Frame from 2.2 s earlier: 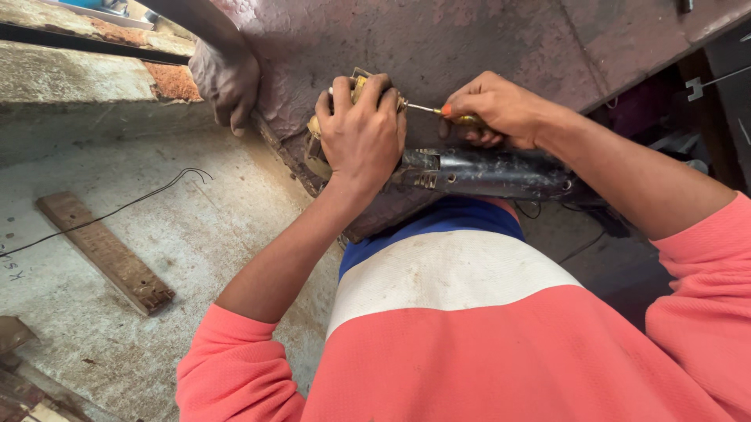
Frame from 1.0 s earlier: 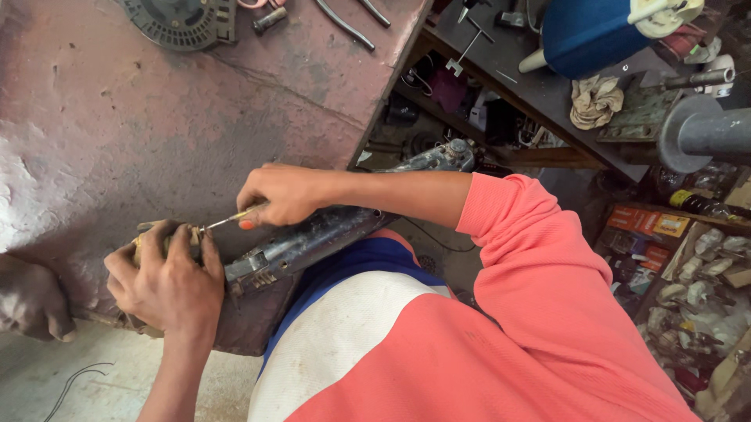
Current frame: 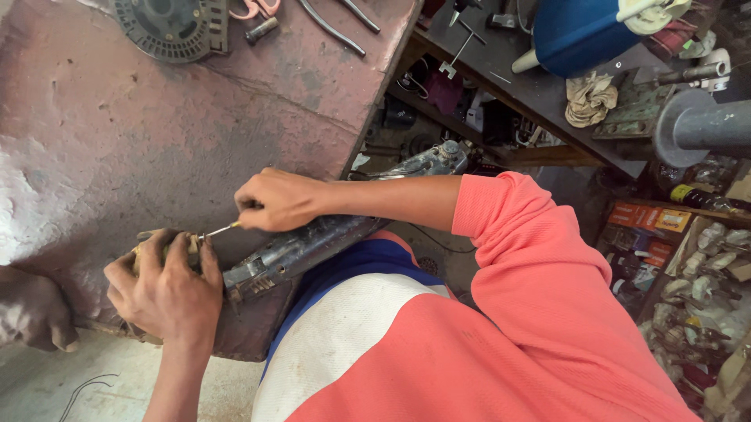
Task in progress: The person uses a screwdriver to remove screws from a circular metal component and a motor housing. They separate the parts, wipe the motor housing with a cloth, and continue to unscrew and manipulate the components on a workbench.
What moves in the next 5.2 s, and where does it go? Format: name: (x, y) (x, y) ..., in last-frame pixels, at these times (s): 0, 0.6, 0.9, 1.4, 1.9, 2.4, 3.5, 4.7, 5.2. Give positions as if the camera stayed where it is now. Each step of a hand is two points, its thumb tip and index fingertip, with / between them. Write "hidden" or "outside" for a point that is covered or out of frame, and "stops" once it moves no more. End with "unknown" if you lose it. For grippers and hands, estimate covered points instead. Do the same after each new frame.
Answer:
yellow-handled screwdriver: (239, 223) (243, 221) (243, 218) (218, 199) (203, 210) (201, 210) (223, 221) (220, 203) (264, 148)
metal motor with yellow plastic end: (162, 265) (164, 262) (163, 262) (164, 262) (162, 263) (150, 265) (192, 288) (171, 297) (159, 299)
left hand: (200, 248)/(186, 244) (201, 246)/(187, 240) (202, 247)/(188, 240) (201, 246)/(186, 239) (200, 254)/(184, 240) (198, 255)/(179, 236) (215, 269)/(192, 259) (197, 302)/(128, 288) (187, 304)/(117, 288)
right hand: (246, 222)/(254, 218) (250, 222)/(257, 221) (255, 223)/(249, 212) (218, 227)/(233, 215) (205, 244)/(206, 228) (206, 220)/(198, 203) (228, 238)/(226, 230) (223, 230)/(230, 221) (262, 154)/(256, 133)

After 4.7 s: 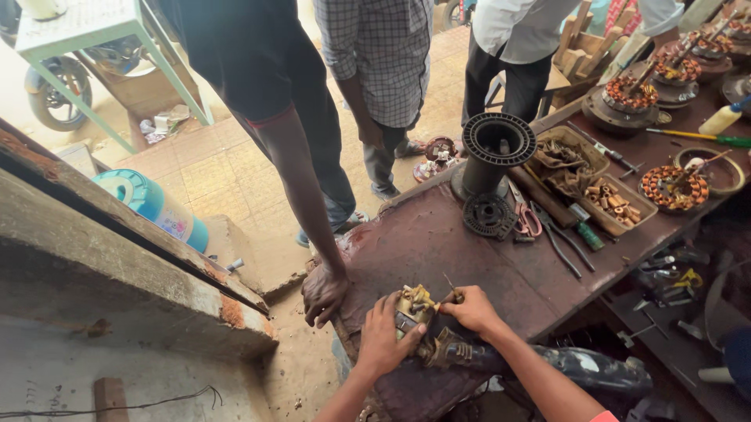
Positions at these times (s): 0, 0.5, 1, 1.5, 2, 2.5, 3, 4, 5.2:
yellow-handled screwdriver: (455, 293) (507, 283) (522, 278) stops
small metal screw: hidden (456, 290) (458, 287) (449, 295) (450, 299) (448, 295) (448, 296) (447, 298) (442, 301)
right hand: (442, 309)/(447, 308) (503, 285)/(508, 273) (459, 293)/(455, 285) (450, 303)/(445, 295) (450, 305)/(448, 298) (451, 301)/(448, 295) (450, 305)/(448, 298) (450, 304)/(448, 298) (447, 305)/(444, 306)

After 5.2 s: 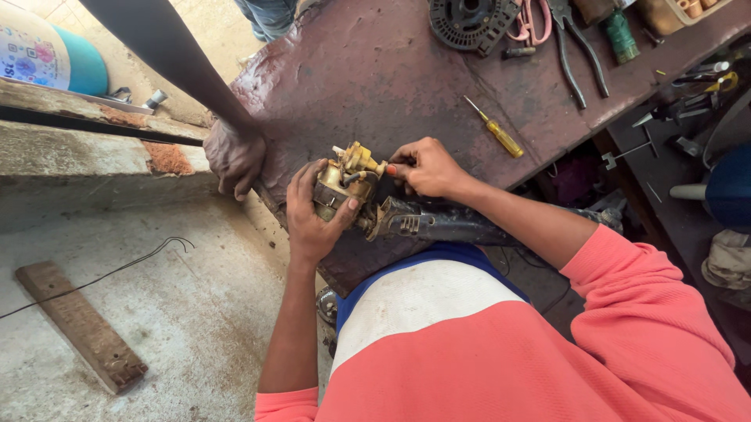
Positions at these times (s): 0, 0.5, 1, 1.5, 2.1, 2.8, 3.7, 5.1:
yellow-handled screwdriver: (495, 128) (487, 126) (426, 171) (429, 173) (429, 166) (424, 168) (416, 171) (407, 168)
left hand: (354, 199)/(320, 163) (385, 181)/(377, 145) (390, 165)/(383, 157) (389, 166)/(382, 158) (384, 166)/(386, 143) (382, 166)/(386, 141) (380, 170)/(373, 167) (381, 173)/(374, 174)
right hand: (390, 169)/(390, 168) (481, 143)/(486, 124) (436, 182)/(429, 166) (437, 184)/(430, 168) (429, 177)/(427, 163) (420, 176)/(418, 170) (412, 174)/(412, 179) (407, 171)/(405, 167)

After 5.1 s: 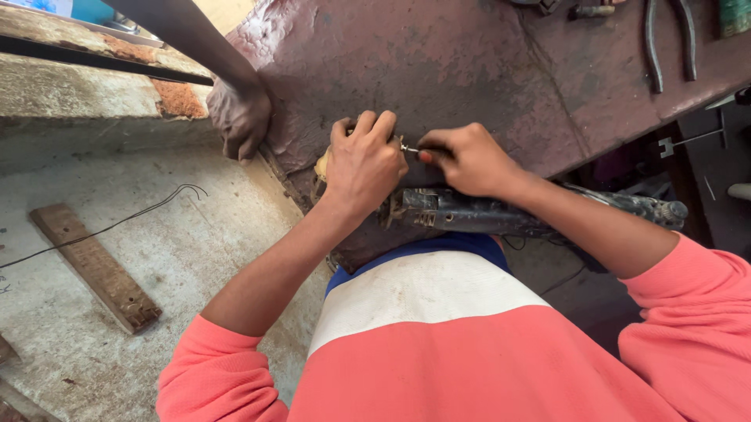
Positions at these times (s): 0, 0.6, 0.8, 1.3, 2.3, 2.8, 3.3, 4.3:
left hand: (397, 156)/(388, 156) (398, 159)/(389, 160) (399, 153)/(391, 155) (398, 152)/(389, 159) (399, 158)/(392, 155) (397, 162)/(392, 161) (404, 158)/(396, 150) (413, 167)/(407, 159)

